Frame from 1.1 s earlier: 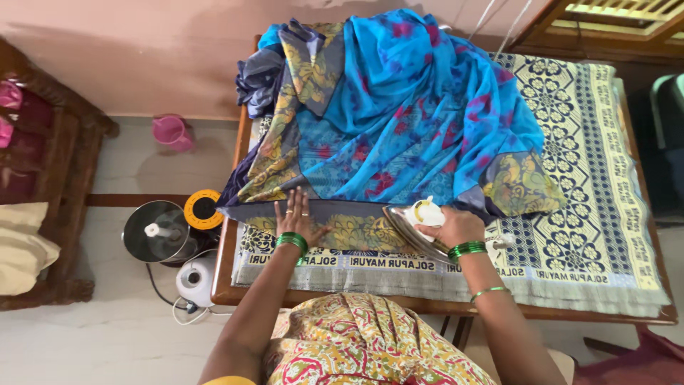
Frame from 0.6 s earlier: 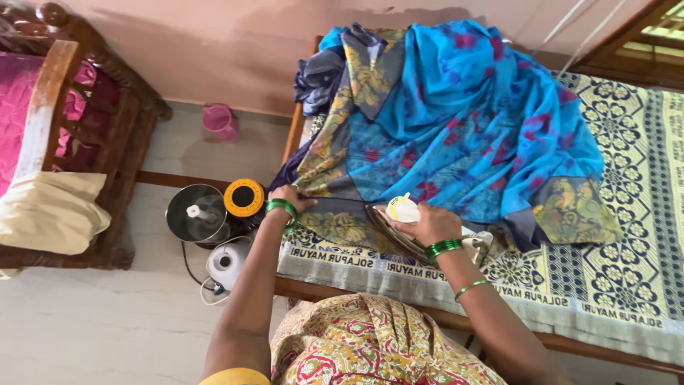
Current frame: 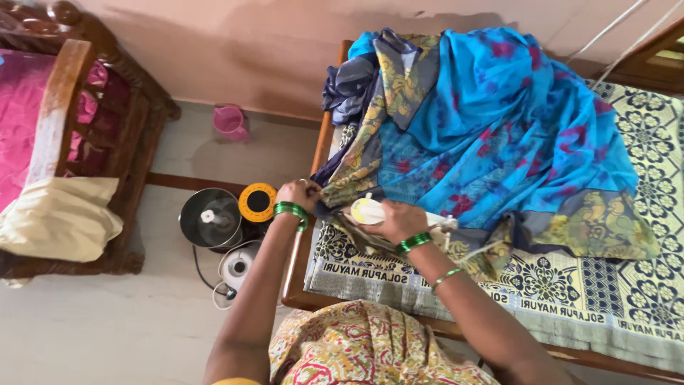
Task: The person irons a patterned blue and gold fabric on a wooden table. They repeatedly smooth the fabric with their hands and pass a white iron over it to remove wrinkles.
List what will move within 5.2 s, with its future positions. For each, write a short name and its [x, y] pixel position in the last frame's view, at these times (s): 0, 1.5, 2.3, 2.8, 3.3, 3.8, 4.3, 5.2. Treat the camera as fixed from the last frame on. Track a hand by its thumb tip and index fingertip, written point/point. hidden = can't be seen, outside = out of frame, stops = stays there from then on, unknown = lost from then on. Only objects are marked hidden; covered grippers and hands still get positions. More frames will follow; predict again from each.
white clothes iron: [385, 226] [501, 275] [472, 260] [435, 249] [518, 276] [668, 304] outside outside
blue and gold patterned fabric: [479, 144] [467, 155] [475, 152] [476, 154] [481, 161] [486, 159] [486, 159] [493, 162]
left hand: [321, 193]/[319, 189] [398, 232]/[388, 224] [386, 222]/[386, 216] [347, 209]/[342, 206] [414, 259]/[411, 241] [421, 255]/[417, 227] [453, 252]/[446, 227] [420, 239]/[413, 229]
right hand: [359, 229]/[383, 211] [475, 266]/[508, 259] [443, 255]/[471, 239] [407, 246]/[433, 229] [489, 268]/[518, 256] [674, 313]/outside outside [610, 321]/[629, 316]

